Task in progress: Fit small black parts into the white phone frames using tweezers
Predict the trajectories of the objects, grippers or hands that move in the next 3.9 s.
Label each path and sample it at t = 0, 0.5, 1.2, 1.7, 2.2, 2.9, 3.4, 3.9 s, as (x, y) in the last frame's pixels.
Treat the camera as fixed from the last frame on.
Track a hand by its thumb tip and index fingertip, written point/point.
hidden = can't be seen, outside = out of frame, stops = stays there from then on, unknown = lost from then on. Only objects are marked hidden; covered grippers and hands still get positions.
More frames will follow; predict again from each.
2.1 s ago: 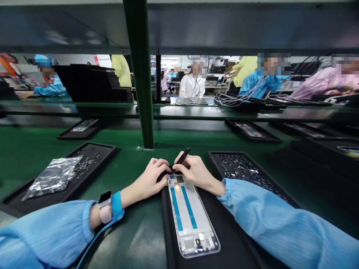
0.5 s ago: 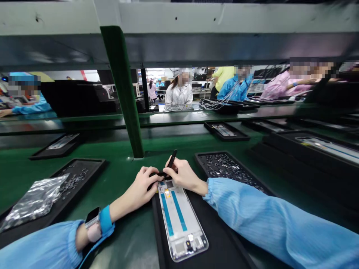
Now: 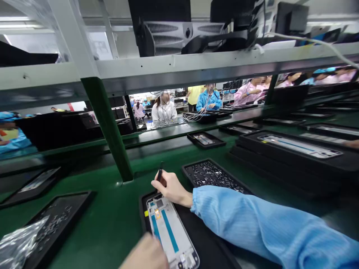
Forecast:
black tweezers: (159, 176) (161, 171) (158, 178) (186, 143) (176, 162) (147, 218) (182, 218) (213, 177)
black tray with white phone frame: (173, 235) (156, 180) (148, 153) (145, 150) (142, 152) (138, 153) stops
black tray with white phone frame: (205, 140) (205, 140) (205, 140) (200, 137) (197, 141) (163, 179) (167, 238) (176, 243)
right hand: (153, 181)/(157, 182) (154, 176)/(157, 177) (153, 181)/(156, 182) (185, 147)/(186, 146) (194, 151)/(194, 147) (161, 199)/(157, 196) (184, 222)/(177, 227) (207, 182)/(207, 184)

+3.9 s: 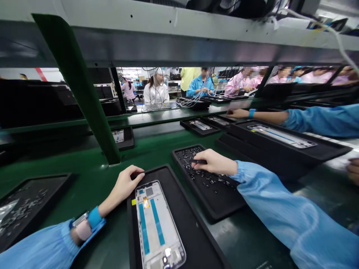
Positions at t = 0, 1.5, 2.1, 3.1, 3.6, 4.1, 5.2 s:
black tweezers: (201, 162) (198, 164) hidden (137, 239) (203, 160) (202, 168) (160, 170)
black tray with white phone frame: (162, 226) (253, 131) hidden hidden hidden hidden hidden
black tray with white phone frame: (200, 126) (200, 126) (187, 128) (139, 184) (168, 216) (171, 222) (174, 223)
left hand: (144, 174)/(144, 173) (137, 163)/(142, 167) (148, 182)/(152, 181) (121, 158)/(125, 153) (143, 169)/(146, 168) (147, 172)/(150, 169) (147, 178)/(152, 179)
right hand: (195, 166)/(194, 168) (192, 172)/(196, 171) (191, 136)/(192, 134) (148, 216)/(144, 215) (196, 166)/(204, 169) (195, 176)/(195, 176) (149, 182)/(150, 181)

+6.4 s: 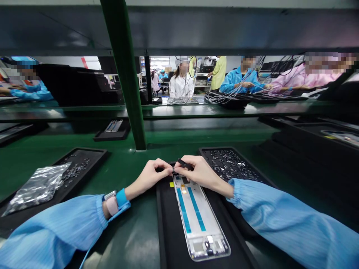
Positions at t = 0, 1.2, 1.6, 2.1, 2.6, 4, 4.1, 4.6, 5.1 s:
black tweezers: (185, 164) (186, 171) (182, 174) (179, 175) (184, 168) (188, 153) (188, 154) (187, 156) (187, 159)
left hand: (172, 169)/(172, 173) (172, 174)/(175, 174) stops
right hand: (176, 169)/(177, 171) (183, 173)/(182, 173) (183, 176)/(182, 174) (182, 176)/(178, 174) (182, 173)/(181, 173) (178, 159)/(181, 159) (179, 160)/(181, 161) (179, 162)/(181, 163) (179, 165)/(180, 168)

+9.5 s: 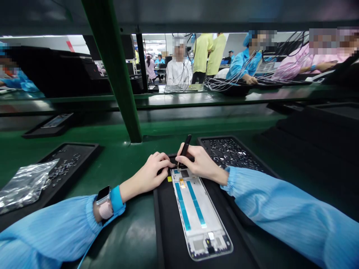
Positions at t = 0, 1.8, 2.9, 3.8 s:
black tweezers: (184, 151) (190, 143) (187, 145) (293, 77)
black tray with white phone frame: (197, 214) (190, 204) (166, 118) (185, 105)
left hand: (167, 168)/(175, 169) outside (167, 147)/(166, 138) (166, 140)/(163, 132)
right hand: (177, 156)/(179, 160) (179, 143)/(182, 148) (177, 149)/(180, 151) (258, 87)/(242, 123)

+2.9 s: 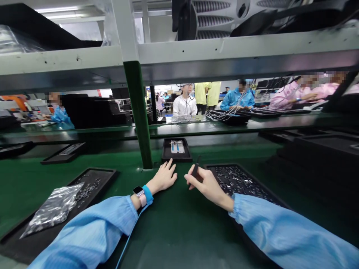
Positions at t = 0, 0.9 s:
black tweezers: (195, 171) (252, 129)
black tray with white phone frame: (177, 149) (189, 142)
left hand: (177, 174)/(176, 165) (175, 167)/(173, 159)
right hand: (186, 175)/(189, 177) (231, 134)/(232, 154)

